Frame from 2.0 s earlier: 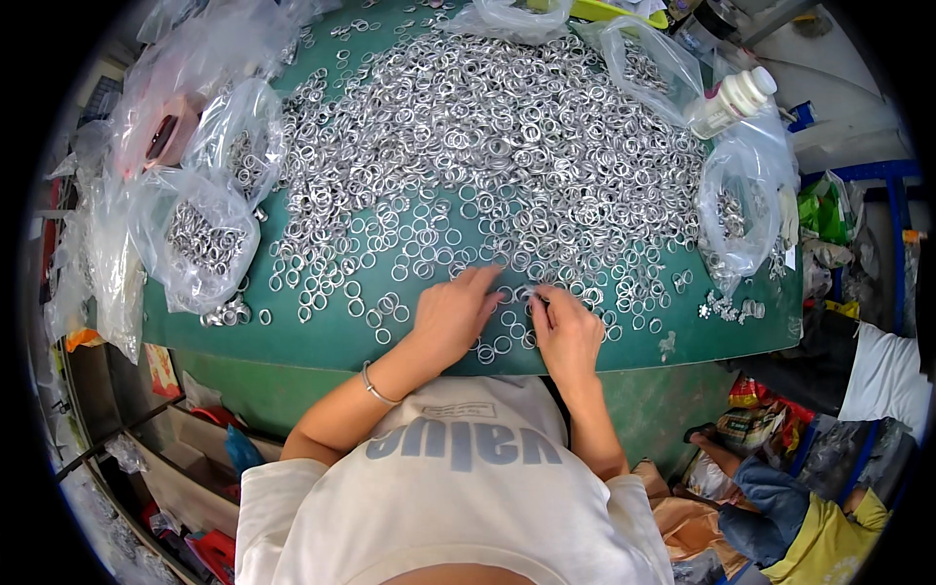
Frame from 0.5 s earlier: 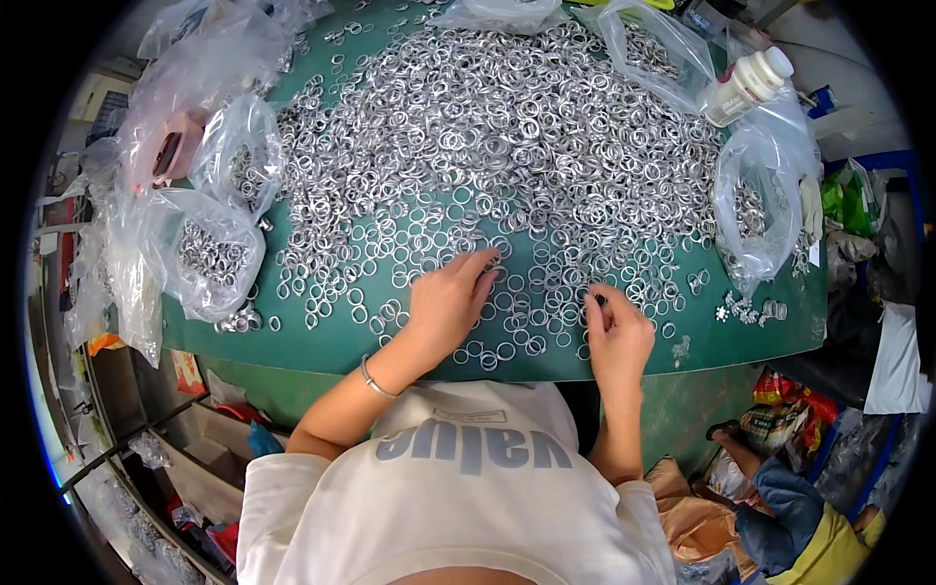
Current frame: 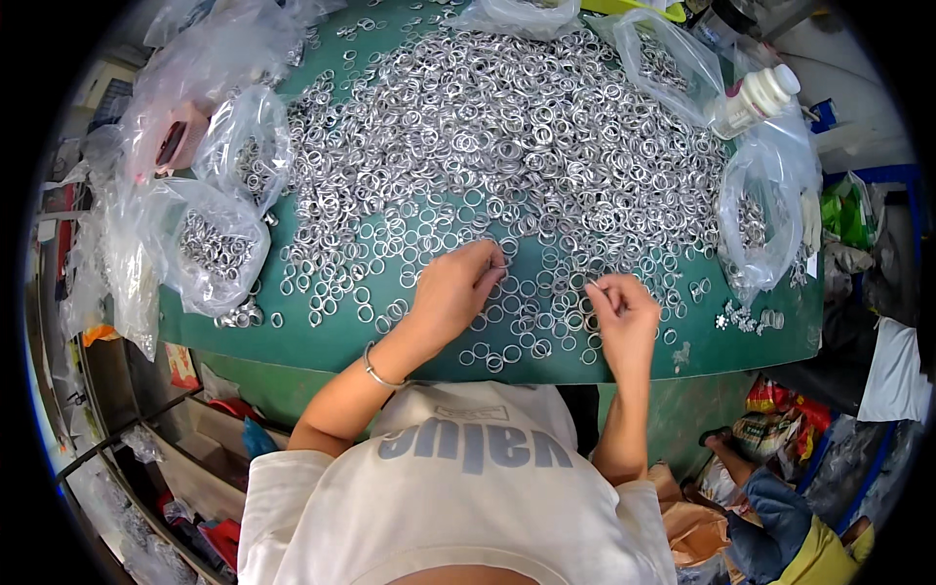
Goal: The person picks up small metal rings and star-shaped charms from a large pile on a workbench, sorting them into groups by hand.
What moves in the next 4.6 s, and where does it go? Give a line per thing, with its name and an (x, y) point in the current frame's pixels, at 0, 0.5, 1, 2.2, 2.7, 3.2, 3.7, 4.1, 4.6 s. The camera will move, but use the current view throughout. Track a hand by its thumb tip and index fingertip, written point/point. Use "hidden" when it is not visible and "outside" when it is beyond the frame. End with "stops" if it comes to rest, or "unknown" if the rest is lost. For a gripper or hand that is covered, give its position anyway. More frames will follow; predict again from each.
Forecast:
handful of silver metal rings: hidden (646, 342) (606, 340) (664, 325) (681, 328) (688, 326) (694, 324) (709, 324) hidden
left hand: (495, 274)/(495, 262) (453, 255)/(469, 246) (521, 310)/(546, 305) (581, 278)/(588, 266) (586, 276)/(590, 263) (604, 298)/(609, 285) (601, 306)/(604, 285) (596, 314)/(603, 294) (579, 265)/(586, 251)
right hand: (596, 289)/(602, 284) (647, 302)/(640, 291) (595, 339)/(608, 338) (651, 307)/(656, 306) (692, 301)/(689, 293) (686, 300)/(693, 302) (699, 298)/(693, 291) (696, 298)/(688, 290) (629, 278)/(635, 280)

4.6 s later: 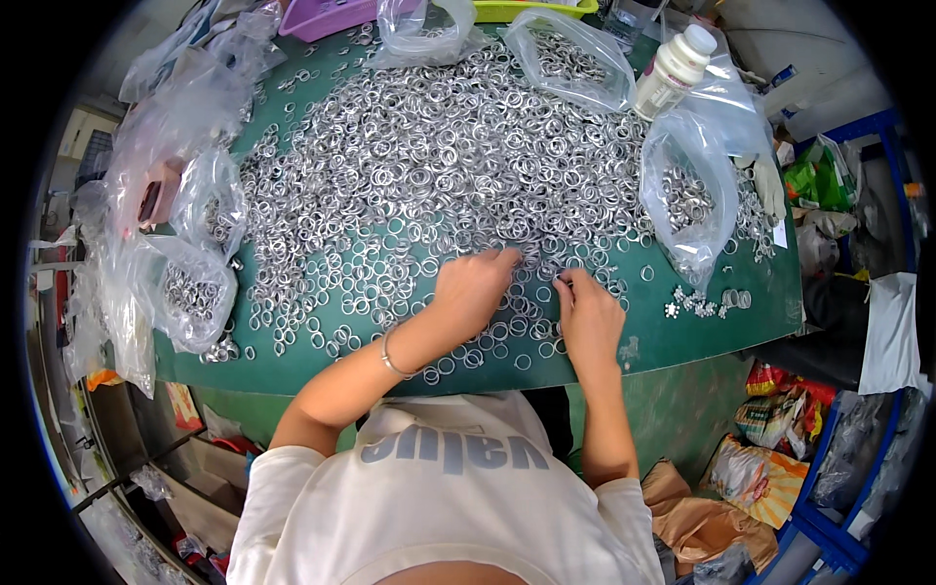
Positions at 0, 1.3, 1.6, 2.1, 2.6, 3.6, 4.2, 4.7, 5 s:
handful of silver metal rings: hidden hidden (611, 282) (591, 297) (566, 295) (542, 247) (552, 247) (594, 268) (570, 258)
left hand: (509, 274)/(514, 260) (537, 278)/(543, 267) (538, 270)/(537, 262) (473, 246)/(478, 256) (446, 265)/(460, 260) (459, 238)/(459, 225) (473, 247)/(479, 234) (524, 241)/(528, 227) (513, 229)/(512, 222)
right hand: (562, 279)/(569, 281) (569, 264)/(577, 260) (590, 264)/(591, 269) (581, 257)/(573, 256) (545, 281)/(547, 271) (522, 234)/(525, 222) (537, 242)/(541, 228) (570, 256)/(562, 249) (554, 244)/(557, 239)

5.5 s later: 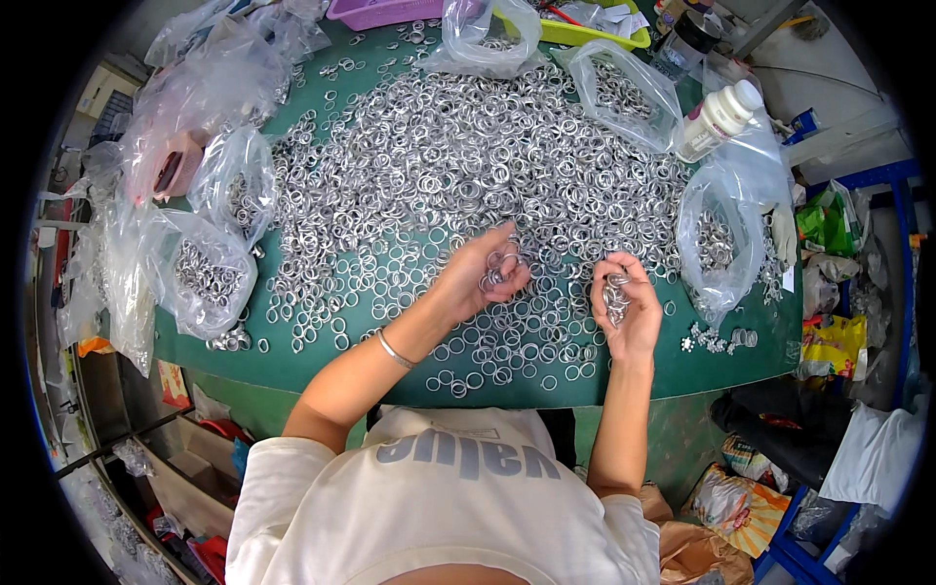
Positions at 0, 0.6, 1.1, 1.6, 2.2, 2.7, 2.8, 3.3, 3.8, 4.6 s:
handful of silver metal rings: (614, 297) (597, 277) (626, 305) (613, 284) hidden hidden hidden (639, 310) (579, 324) (501, 321)
small bunch of silver metal rings: (497, 272) (522, 268) hidden hidden hidden hidden hidden (505, 279) (529, 345) hidden
left hand: (519, 243)/(510, 265) (541, 234)/(553, 251) (555, 248)/(558, 239) (542, 259)/(550, 254) (560, 269)/(556, 266) (561, 265)/(557, 261) (564, 251)/(560, 252) (527, 253)/(519, 267) (544, 309)/(553, 327) (501, 291)/(521, 283)
right hand: (621, 265)/(608, 262) (584, 267)/(584, 263) (635, 277)/(624, 274) (598, 269)/(607, 274) (589, 279)/(590, 274) (577, 277)/(578, 281) (589, 281)/(586, 276) (654, 282)/(649, 279) (589, 292)/(583, 298) (578, 269)/(577, 263)

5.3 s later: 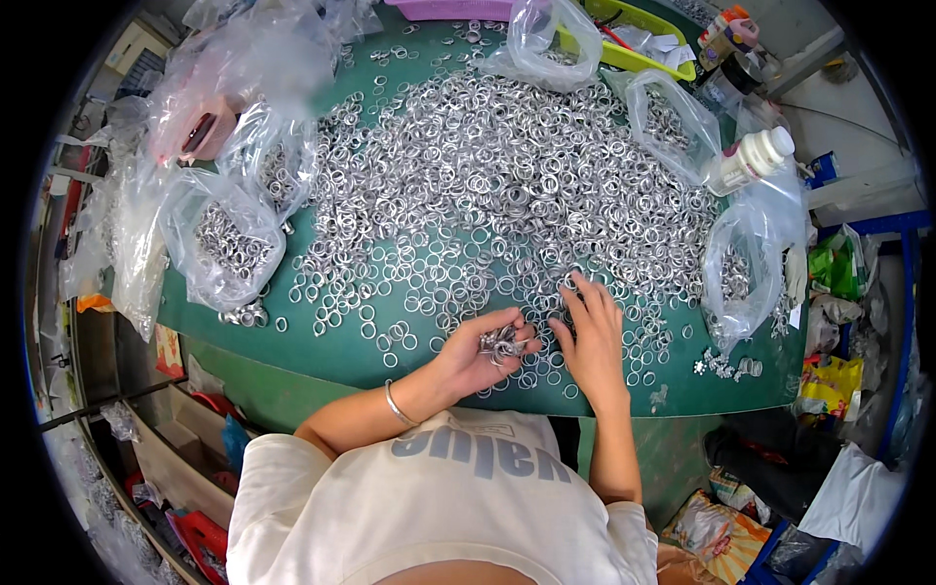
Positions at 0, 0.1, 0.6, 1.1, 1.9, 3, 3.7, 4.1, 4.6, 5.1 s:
handful of silver metal rings: (500, 344) (495, 346) (489, 332) (497, 345) hidden hidden (532, 339) (429, 317) (223, 212) hidden
left hand: (511, 306)/(517, 323) (509, 308)/(515, 322) (499, 296)/(508, 311) (514, 310)/(525, 320) (555, 267)/(554, 260) (540, 254)/(544, 248) (539, 293)/(557, 309) (428, 283)/(447, 280) (235, 218)/(231, 203) (440, 386)/(446, 361)
right hand: (559, 320)/(568, 290) (564, 329)/(569, 305) (581, 277)/(585, 269) (580, 278)/(585, 268) (631, 316)/(628, 304) (601, 356)/(603, 333) (556, 329)/(555, 300) (555, 329)/(550, 310) (546, 335)/(541, 327) (493, 392)/(508, 339)

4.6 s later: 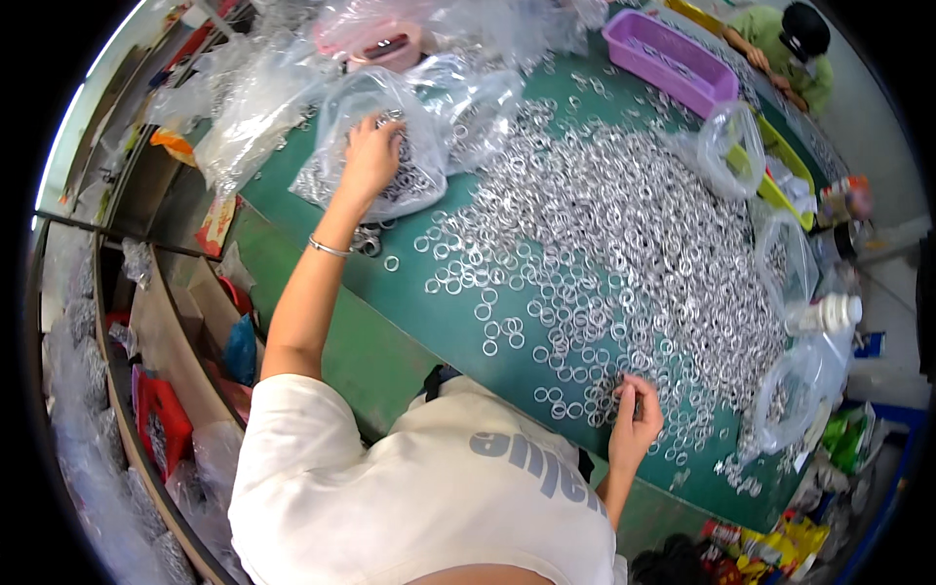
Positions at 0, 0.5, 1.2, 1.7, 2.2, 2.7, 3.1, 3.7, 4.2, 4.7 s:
handful of silver metal rings: hidden hidden hidden hidden (612, 360) (622, 372) (600, 360) (612, 355) (622, 356) (632, 351)
small bunch of silver metal rings: hidden hidden hidden (552, 345) (542, 334) (531, 324) (523, 316) (535, 310) (546, 304) (537, 295)
left hand: (395, 141)/(398, 126) (521, 392)/(542, 372) (549, 372)/(553, 362) (546, 349)/(557, 331) (549, 348)/(556, 334) (549, 345)/(549, 334) (544, 327)/(543, 324) (559, 328)/(567, 312) (551, 291)/(548, 302) (564, 296)/(565, 291)
right hand: (627, 389)/(626, 381) (555, 418)/(592, 378) (604, 378)/(608, 370) (599, 377)/(607, 376) (607, 361)/(612, 353) (616, 363)/(621, 348) (580, 346)/(589, 349) (620, 337)/(611, 327) (629, 338)/(626, 341) (639, 315)/(630, 335)

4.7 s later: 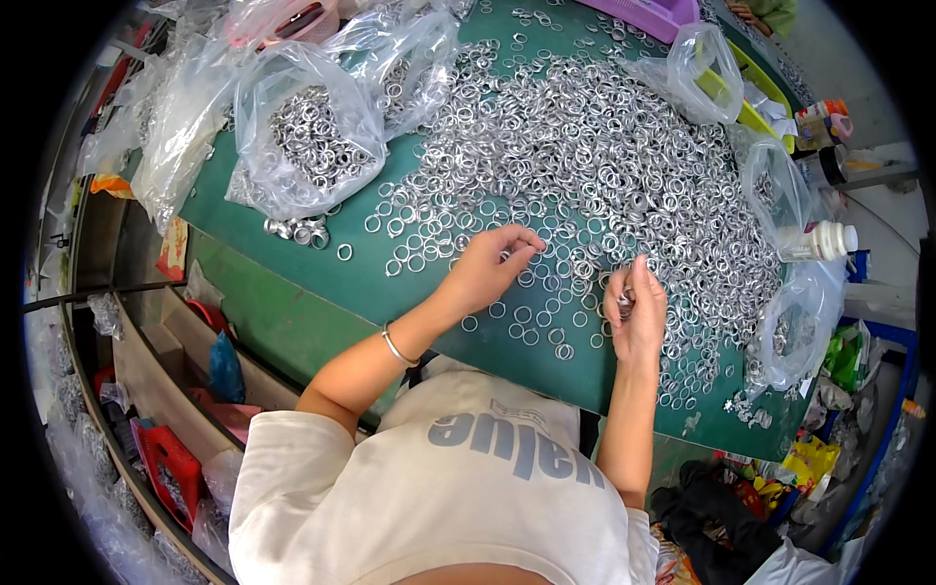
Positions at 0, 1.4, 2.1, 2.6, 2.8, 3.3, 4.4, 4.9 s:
handful of silver metal rings: (624, 300) (649, 308) (641, 283) (614, 268) (627, 274) (560, 340) (488, 266) (459, 290)
left hand: (539, 251)/(540, 244) (521, 246)/(520, 227) (519, 236)/(523, 254) (536, 261)/(554, 255) (539, 265)/(554, 257) (568, 303)/(584, 321) (482, 229)/(489, 242) (464, 249)/(476, 261)
right hand: (626, 260)/(619, 282) (628, 291)/(629, 288) (638, 269)/(631, 268) (596, 256)/(600, 250) (603, 264)/(603, 260) (553, 343)/(564, 334) (565, 284)/(565, 270) (568, 310)/(571, 303)

